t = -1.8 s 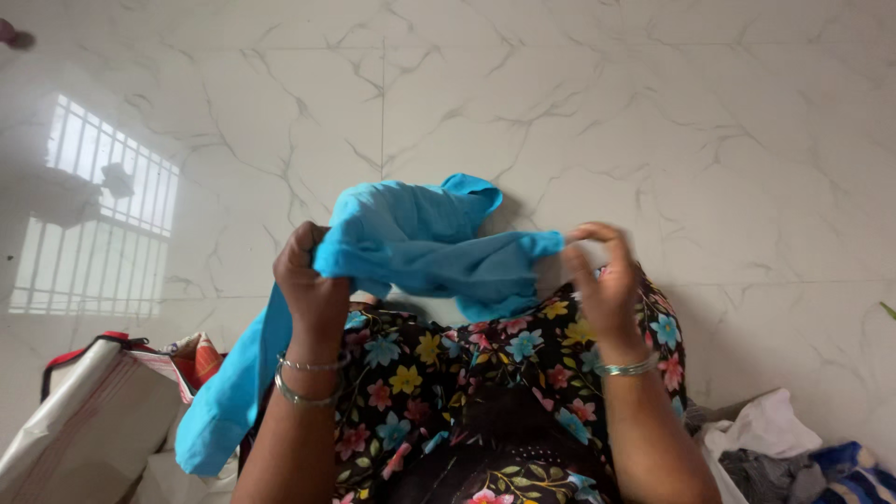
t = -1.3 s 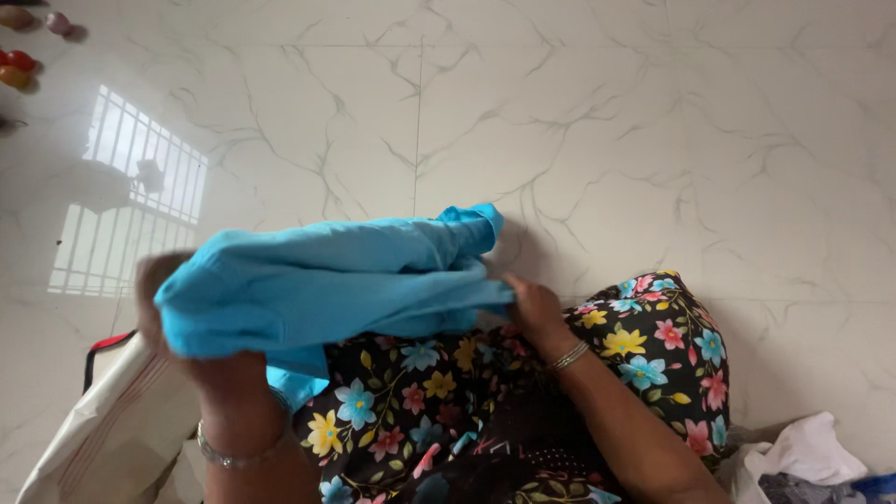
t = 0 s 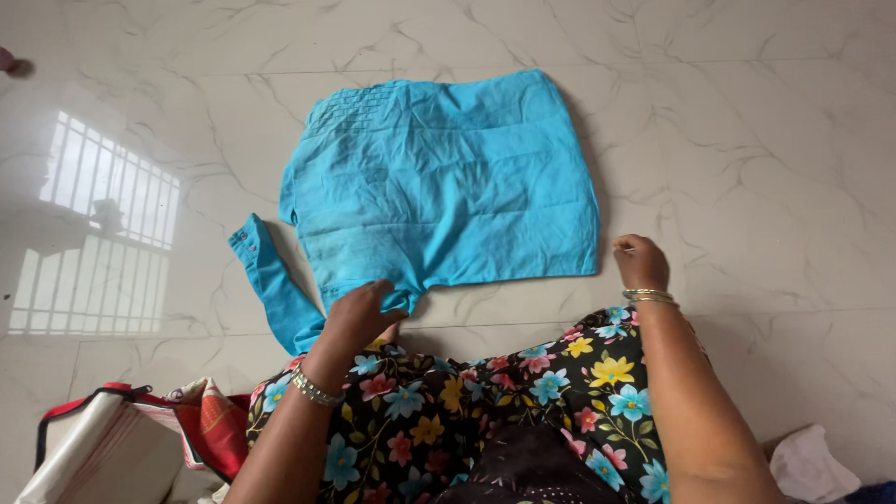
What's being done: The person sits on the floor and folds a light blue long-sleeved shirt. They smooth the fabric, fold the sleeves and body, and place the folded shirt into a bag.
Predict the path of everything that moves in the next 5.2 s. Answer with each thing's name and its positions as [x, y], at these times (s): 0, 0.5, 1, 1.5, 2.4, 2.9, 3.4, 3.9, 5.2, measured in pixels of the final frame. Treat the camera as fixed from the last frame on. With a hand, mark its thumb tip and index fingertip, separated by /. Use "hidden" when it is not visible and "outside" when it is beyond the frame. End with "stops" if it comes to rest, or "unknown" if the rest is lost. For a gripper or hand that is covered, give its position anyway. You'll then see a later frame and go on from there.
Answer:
light blue long-sleeved shirt: [441, 189] [432, 188] [436, 195] [441, 199] [449, 178] [477, 201] [472, 213] [473, 209] [521, 204]
left hand: [402, 313]/[388, 289] [399, 331]/[377, 320] [399, 327]/[384, 325] [422, 309]/[412, 303] [291, 260]/[291, 257] [413, 346]/[409, 316] [349, 240]/[316, 253] [354, 215]/[332, 213] [402, 219]/[376, 189]
right hand: [613, 251]/[614, 245] [541, 286]/[539, 273] [584, 274]/[584, 275] [568, 278]/[579, 260] [622, 215]/[631, 216] [664, 242]/[677, 240] [582, 244]/[597, 224] [549, 250]/[556, 238] [520, 250]/[517, 247]

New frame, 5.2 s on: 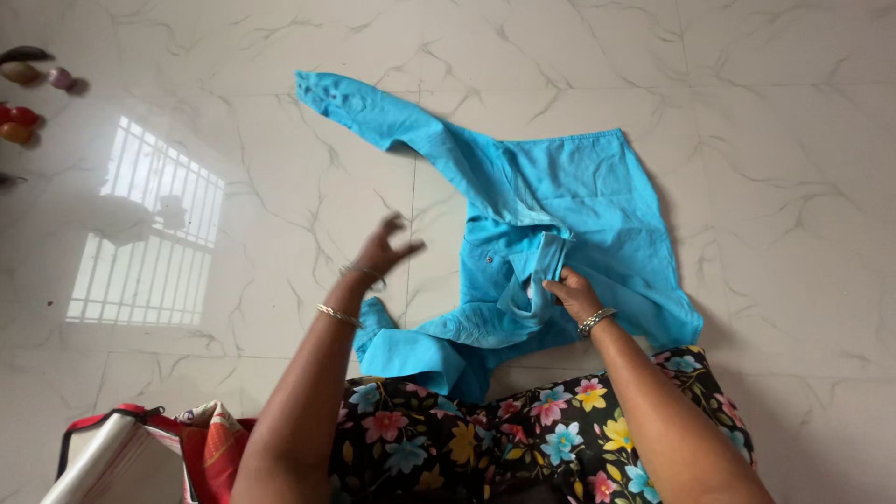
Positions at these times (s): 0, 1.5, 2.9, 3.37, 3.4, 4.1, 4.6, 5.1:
light blue long-sleeved shirt: [546, 231] [477, 244] [488, 242] [489, 231] [491, 232] [494, 226] [505, 241] [494, 241]
left hand: [417, 249]/[393, 216] [343, 340]/[342, 332] [338, 317]/[339, 313] [395, 269]/[376, 242] [402, 276]/[387, 250] [369, 305]/[369, 294] [363, 318]/[333, 304] [280, 256]/[285, 249]
right hand: [544, 282]/[541, 277] [559, 365]/[571, 348] [660, 303]/[655, 294] [654, 261]/[680, 235] [653, 263]/[678, 238] [664, 272]/[671, 269] [676, 262]/[702, 246] [583, 270]/[587, 251]

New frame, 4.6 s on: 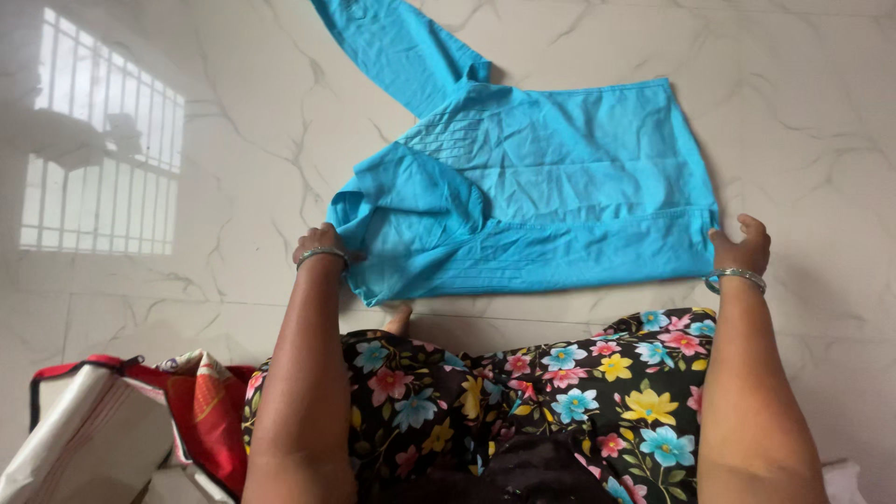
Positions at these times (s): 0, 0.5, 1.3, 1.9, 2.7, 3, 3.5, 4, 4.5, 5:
light blue long-sleeved shirt: [532, 193] [523, 194] [530, 186] [529, 190] [529, 184] [523, 184] [526, 183] [529, 188] [515, 186] [524, 184]
left hand: [370, 265]/[337, 247] [282, 193]/[287, 185] [458, 276]/[447, 225] [400, 230]/[404, 225] [388, 233]/[394, 235] [402, 243]/[399, 233] [420, 280]/[415, 256] [418, 263]/[408, 253] [443, 267]/[438, 244] [454, 267]/[449, 255]
right hand: [712, 231]/[744, 216] [617, 234]/[623, 213] [716, 235]/[668, 204] [619, 248]/[627, 231] [760, 247]/[765, 230] [639, 242]/[648, 227] [708, 208]/[706, 200] [737, 220]/[753, 205] [656, 242]/[697, 228] [697, 213]/[700, 210]

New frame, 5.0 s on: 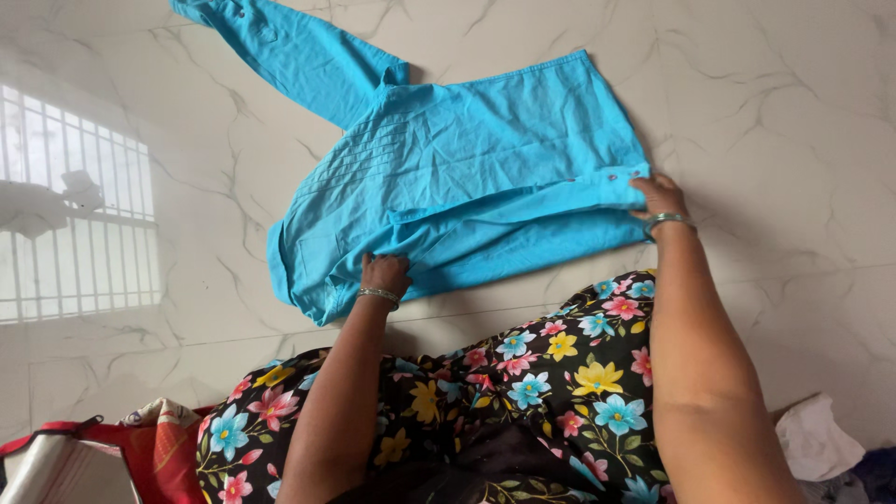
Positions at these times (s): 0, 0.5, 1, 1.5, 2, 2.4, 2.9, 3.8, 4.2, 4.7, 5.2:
light blue long-sleeved shirt: [462, 185] [477, 185] [474, 188] [470, 186] [467, 183] [462, 185] [471, 181] [473, 192] [475, 195] [482, 218] [470, 229]
left hand: [410, 279]/[403, 268] [372, 257]/[374, 249] [383, 268]/[388, 263] [396, 307]/[398, 291] [372, 265]/[349, 256] [366, 258]/[360, 259] [363, 268]/[356, 267] [412, 280]/[359, 241] [440, 300]/[422, 246] [446, 287]/[428, 261] [400, 231]/[369, 204]
right hand: [632, 183]/[636, 179] [679, 166]/[685, 144] [641, 193]/[644, 164] [643, 210]/[651, 189] [636, 190]/[648, 168] [423, 230]/[411, 222] [423, 196]/[417, 195] [599, 224]/[631, 183] [579, 241]/[571, 212] [570, 246]/[573, 228] [554, 207]/[566, 173]

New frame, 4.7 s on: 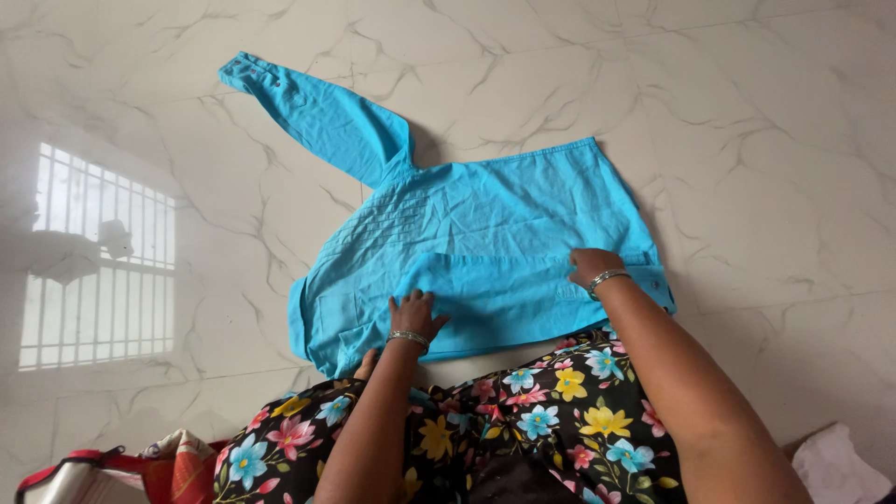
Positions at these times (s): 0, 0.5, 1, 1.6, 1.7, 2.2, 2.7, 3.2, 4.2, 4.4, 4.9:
light blue long-sleeved shirt: [483, 255] [472, 266] [472, 268] [474, 270] [475, 268] [459, 267] [466, 269] [465, 277] [471, 281] [474, 283] [479, 292]
left hand: [450, 323]/[432, 298] [404, 269]/[375, 245] [367, 255]/[330, 246] [371, 258]/[335, 250] [370, 259]/[335, 251] [365, 253]/[328, 244] [370, 255]/[336, 246] [364, 230]/[361, 201] [233, 213]/[235, 215] [199, 256]/[202, 261] [317, 366]/[309, 344]
right hand: [569, 280]/[572, 263] [552, 243]/[562, 211] [581, 221]/[608, 193] [581, 224]/[607, 197] [580, 224]/[606, 197] [519, 212]/[518, 196] [428, 174]/[438, 159] [400, 233]/[384, 222] [635, 204]/[616, 193] [649, 221]/[626, 210] [661, 256]/[644, 247]

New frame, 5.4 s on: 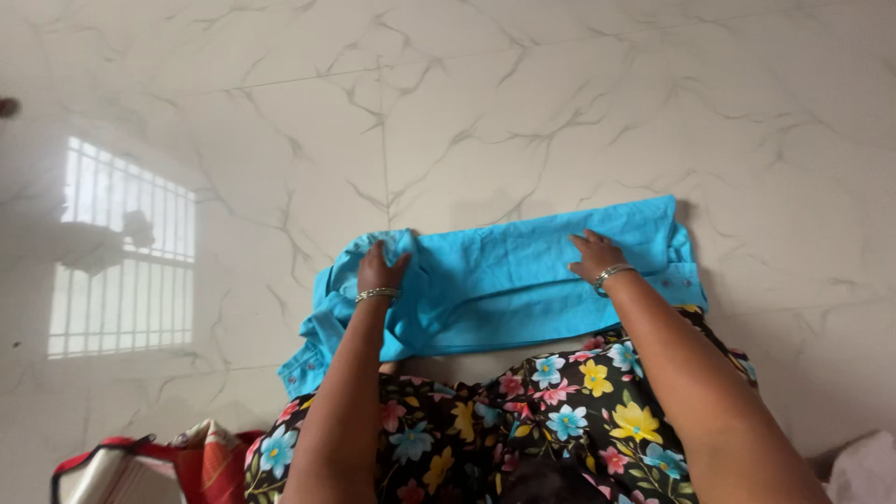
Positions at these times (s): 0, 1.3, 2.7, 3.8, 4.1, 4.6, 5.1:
light blue long-sleeved shirt: [504, 284] [493, 283] [458, 321] [481, 305] [491, 293] [486, 274] [477, 273]
left hand: [408, 254]/[381, 242] [315, 349]/[286, 322] [423, 370]/[411, 303] [432, 372]/[426, 324] [414, 332]/[419, 320] [361, 281]/[357, 280] [374, 271]/[351, 257]
right hand: [572, 266]/[575, 234] [536, 300]/[536, 266] [453, 340]/[455, 310] [600, 357]/[598, 331] [648, 337]/[652, 312] [688, 248]/[699, 228] [634, 235]/[650, 216]

